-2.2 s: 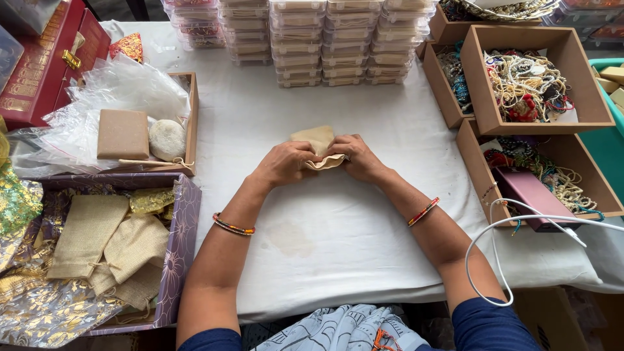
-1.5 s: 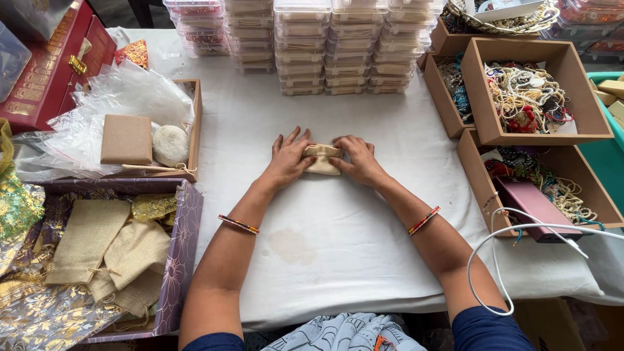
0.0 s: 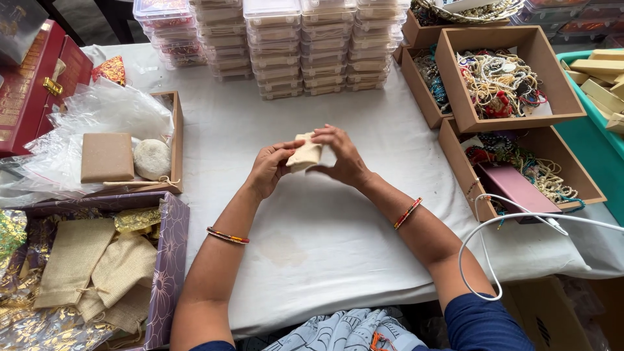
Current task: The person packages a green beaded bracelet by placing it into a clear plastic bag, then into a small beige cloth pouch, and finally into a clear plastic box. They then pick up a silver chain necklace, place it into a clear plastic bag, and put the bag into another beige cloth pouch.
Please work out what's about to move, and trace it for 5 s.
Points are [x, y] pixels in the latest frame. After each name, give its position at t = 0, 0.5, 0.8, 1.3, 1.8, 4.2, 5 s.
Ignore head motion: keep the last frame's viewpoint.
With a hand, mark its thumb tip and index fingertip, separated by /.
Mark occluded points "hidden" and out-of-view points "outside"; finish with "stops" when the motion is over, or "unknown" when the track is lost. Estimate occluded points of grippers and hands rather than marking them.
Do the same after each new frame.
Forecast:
small beige cloth pouch: [305, 153] [309, 151] [306, 151] [313, 159] [297, 143] [313, 163] [309, 167]
left hand: [292, 148]/[300, 141] [301, 151]/[303, 153] [292, 149]/[292, 147] [309, 160]/[315, 142] [298, 153]/[294, 123] unknown
right hand: [307, 174]/[310, 143] [320, 139]/[319, 141] [319, 148]/[320, 132] [326, 138]/[329, 134] [306, 164]/[320, 113] [317, 152]/[308, 147] [313, 153]/[305, 147]

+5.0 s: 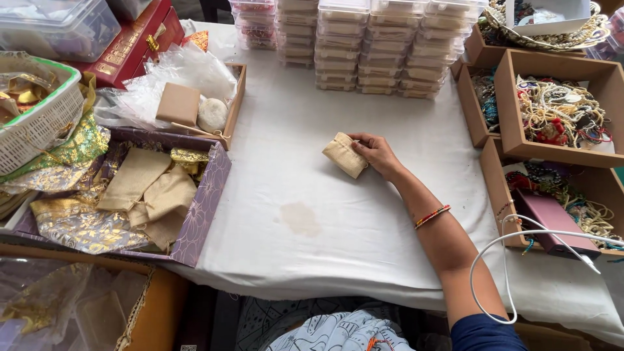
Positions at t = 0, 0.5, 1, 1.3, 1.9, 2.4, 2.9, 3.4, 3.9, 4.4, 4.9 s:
small beige cloth pouch: [345, 155] [384, 124] [393, 115] [354, 133] [353, 141] [356, 144] [354, 148] [357, 143] [357, 140] stops
small clear plastic box with hinged lid: hidden [352, 159] [346, 136] [356, 145] [356, 140] [357, 141] [354, 147] [357, 141] stops
right hand: [352, 142]/[346, 136] [395, 119]/[395, 112] [404, 115]/[411, 102] [368, 133]/[365, 120] [353, 157]/[358, 151] [359, 148]/[378, 123] [359, 173]/[365, 153] [360, 155]/[373, 127] [367, 152]/[368, 149] [372, 150]/[368, 148] [358, 156]/[375, 120]

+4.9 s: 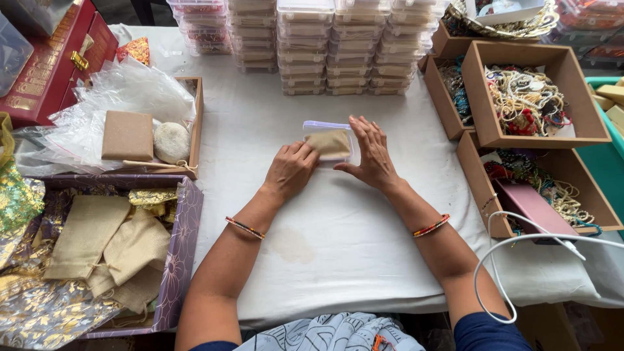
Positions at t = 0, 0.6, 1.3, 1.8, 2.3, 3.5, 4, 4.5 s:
small clear plastic box with hinged lid: [329, 144] [326, 150] [327, 149] [325, 148] [303, 115] hidden hidden hidden
left hand: [317, 163]/[313, 156] [314, 153]/[312, 141] [316, 159]/[318, 139] [314, 155]/[315, 146] [307, 147]/[283, 120] [285, 143]/[267, 114] [278, 146]/[265, 119] [280, 148]/[271, 125]
right hand: [334, 165]/[347, 127] [340, 163]/[337, 140] [337, 163]/[339, 130] [337, 159]/[335, 140] [321, 120]/[324, 114] [502, 36]/[503, 35] [505, 120]/[521, 113] [496, 118]/[500, 110]

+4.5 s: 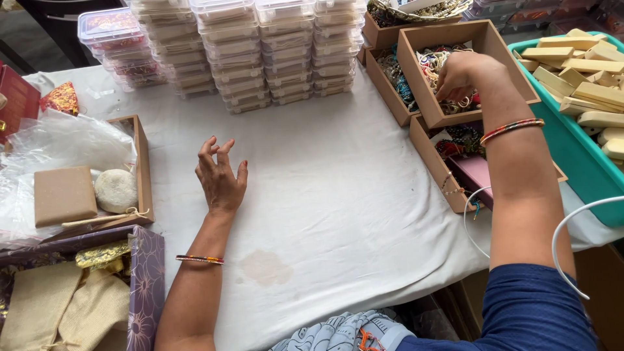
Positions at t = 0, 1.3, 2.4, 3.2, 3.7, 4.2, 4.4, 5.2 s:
silver chain necklace with tag: hidden hidden hidden [465, 41] [294, 158] [275, 156] [265, 138] [275, 146]
left hand: [245, 163]/[231, 142] [249, 164]/[239, 146] [247, 164]/[238, 146] [250, 164]/[243, 146] [245, 145]/[235, 138] [233, 152]/[235, 143] [208, 147]/[209, 138] [221, 160]/[217, 157]
right hand: [441, 98]/[443, 90] [439, 99]/[436, 72] [458, 89]/[479, 71] outside [294, 91]/[296, 75] [315, 152]/[316, 145] [326, 133]/[327, 129] [296, 163]/[295, 132]

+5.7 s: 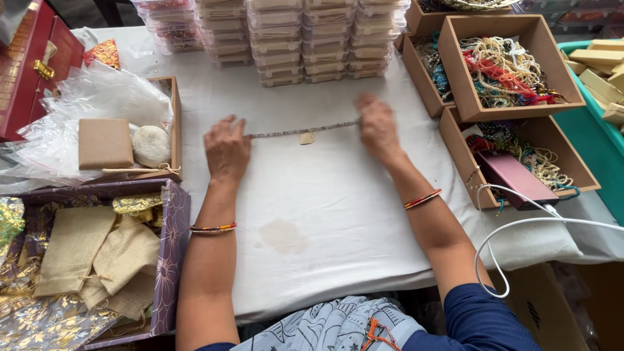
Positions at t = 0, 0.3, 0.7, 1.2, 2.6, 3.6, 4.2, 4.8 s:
silver chain necklace with tag: [306, 131] [309, 128] [328, 129] [327, 132] [332, 129] [319, 130] [309, 136] [317, 128]
left hand: [248, 137]/[238, 127] [239, 140]/[233, 140] [288, 152]/[281, 123] [265, 136]/[269, 134] [264, 131]/[253, 130] [246, 133]/[245, 132] [233, 127]/[230, 128] [254, 134]/[244, 134]
right hand: [364, 117]/[360, 101] [354, 131]/[364, 105] [334, 141]/[331, 118] [331, 152]/[325, 128] [282, 191]/[267, 176] [355, 113]/[358, 103] [359, 135]/[353, 129] [329, 130]/[339, 101]

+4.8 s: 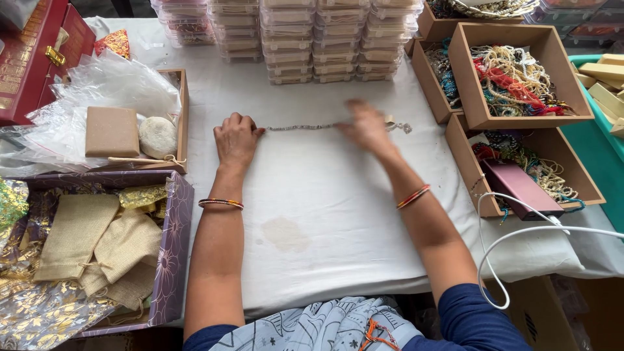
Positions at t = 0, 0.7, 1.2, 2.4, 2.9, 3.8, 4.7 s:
silver chain necklace with tag: [327, 127] [324, 125] [323, 129] [320, 130] stops
left hand: [264, 129]/[254, 128] [260, 119]/[248, 122] [248, 125]/[239, 127] [249, 125]/[245, 123] [301, 162]/[297, 155] [292, 151]/[291, 149] [270, 135]/[264, 130]
right hand: [338, 129]/[350, 101] [370, 128]/[371, 127] [383, 121]/[384, 118] [350, 134]/[349, 119] [339, 118]/[341, 114] [343, 123]/[344, 121] [357, 122]/[351, 121]

